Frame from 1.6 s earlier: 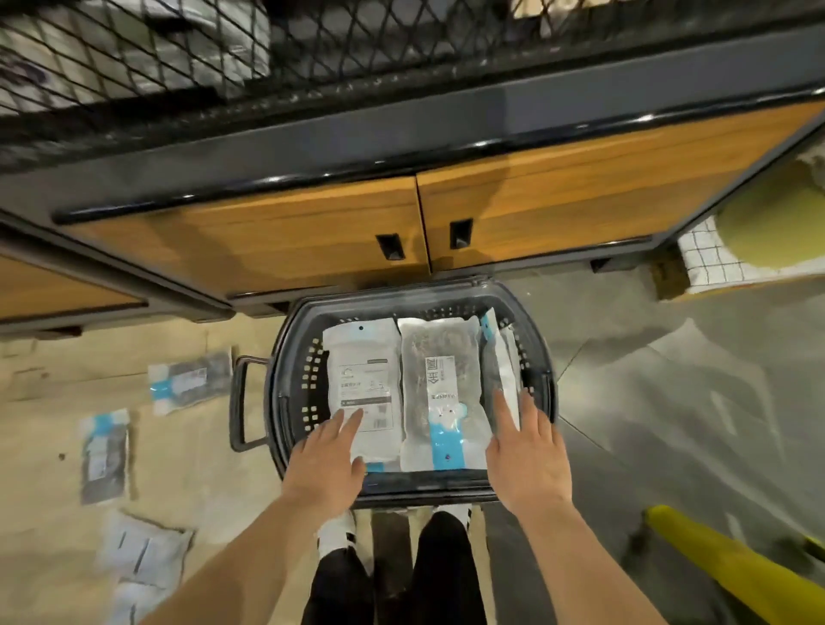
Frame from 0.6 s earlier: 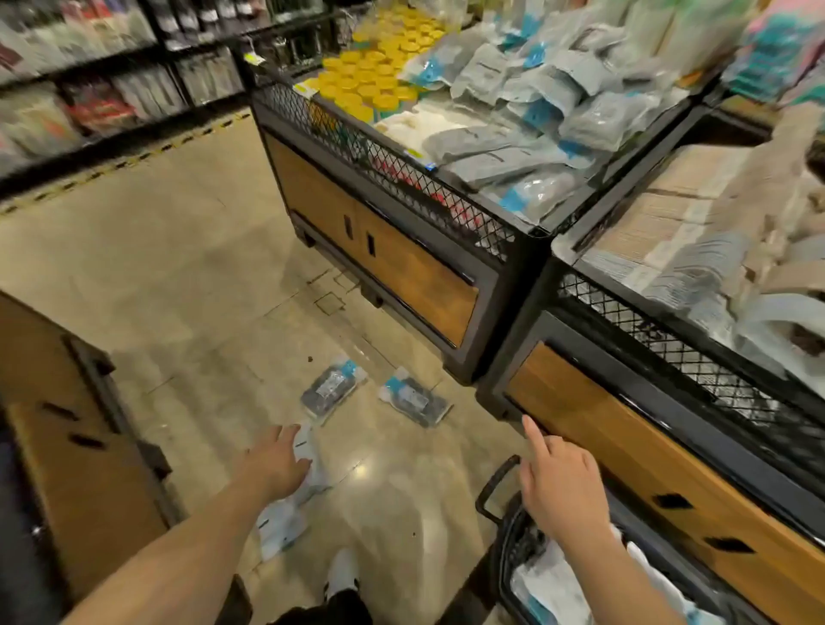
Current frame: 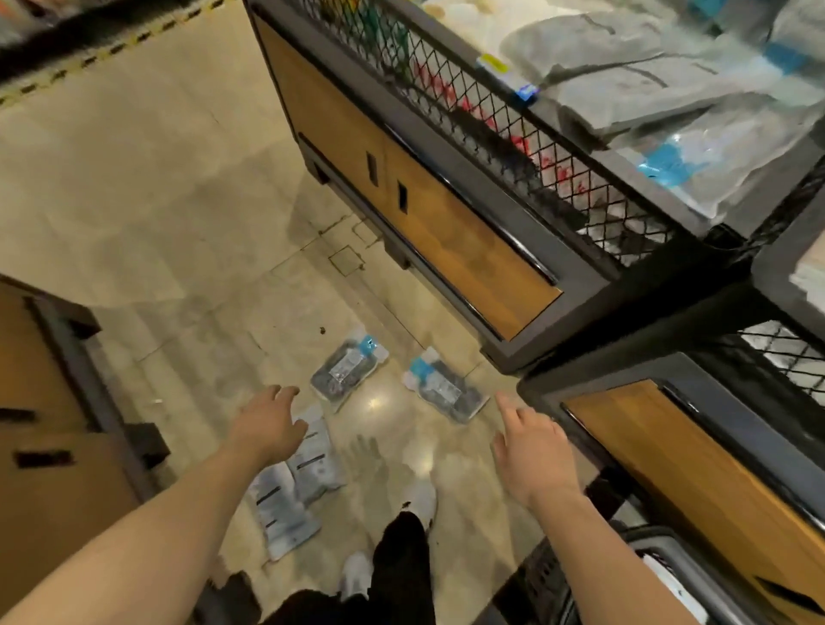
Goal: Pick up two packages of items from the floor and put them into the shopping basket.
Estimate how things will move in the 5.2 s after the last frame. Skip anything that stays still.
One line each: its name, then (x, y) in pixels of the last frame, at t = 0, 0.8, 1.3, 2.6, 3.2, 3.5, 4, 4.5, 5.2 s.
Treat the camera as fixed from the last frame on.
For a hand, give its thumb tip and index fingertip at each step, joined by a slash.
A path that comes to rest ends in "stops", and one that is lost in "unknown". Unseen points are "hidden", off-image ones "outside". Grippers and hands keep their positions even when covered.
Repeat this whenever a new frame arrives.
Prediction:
clear scourer pack with blue label: (348, 367) (354, 365) (354, 364) (370, 379) (459, 488) (536, 548) outside outside outside
clear scourer pack with blue label: (446, 387) (435, 383) (437, 389) (484, 385) (583, 578) outside outside outside outside
left hand: (304, 414)/(295, 382) (347, 371)/(338, 353) (353, 370)/(338, 352) (367, 397)/(347, 352) (460, 513)/(444, 458) (548, 590)/(535, 518) outside outside outside
right hand: (494, 426)/(501, 382) (436, 378)/(444, 352) (433, 385)/(442, 361) (495, 381)/(605, 328) (544, 594)/(680, 524) outside outside outside outside

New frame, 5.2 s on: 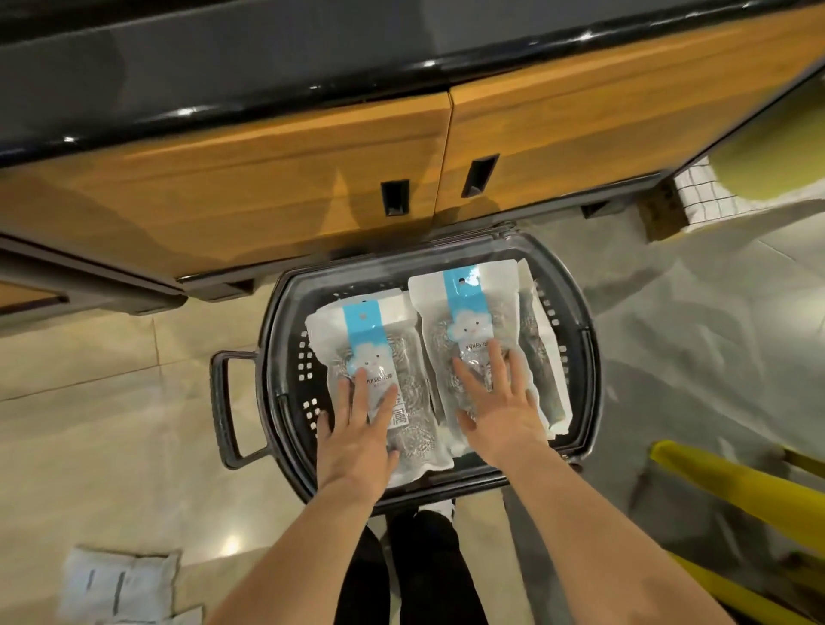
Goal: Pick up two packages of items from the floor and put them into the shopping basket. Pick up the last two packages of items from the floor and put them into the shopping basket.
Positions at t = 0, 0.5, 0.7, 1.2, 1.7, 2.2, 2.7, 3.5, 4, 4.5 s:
clear scourer pack with blue label: (380, 387) (367, 375) stops
clear scourer pack with blue label: (477, 348) (457, 342) stops
white pack with printed label: (174, 619) (174, 619) (174, 619) (174, 619) (174, 619) outside outside outside outside (343, 437)
white pack with printed label: (119, 586) (119, 586) (119, 586) (119, 586) (119, 586) (126, 582) (68, 571) outside (210, 477) (474, 399)
left hand: (397, 442)/(391, 376) (284, 419)/(268, 374) (86, 521)/(69, 493) outside outside outside outside outside outside (305, 447)/(294, 430)
right hand: (460, 402)/(458, 352) (426, 374)/(421, 324) (344, 376)/(335, 333) outside outside (92, 608)/(95, 553) (55, 596)/(39, 579) outside (131, 583)/(179, 485) (459, 439)/(497, 383)

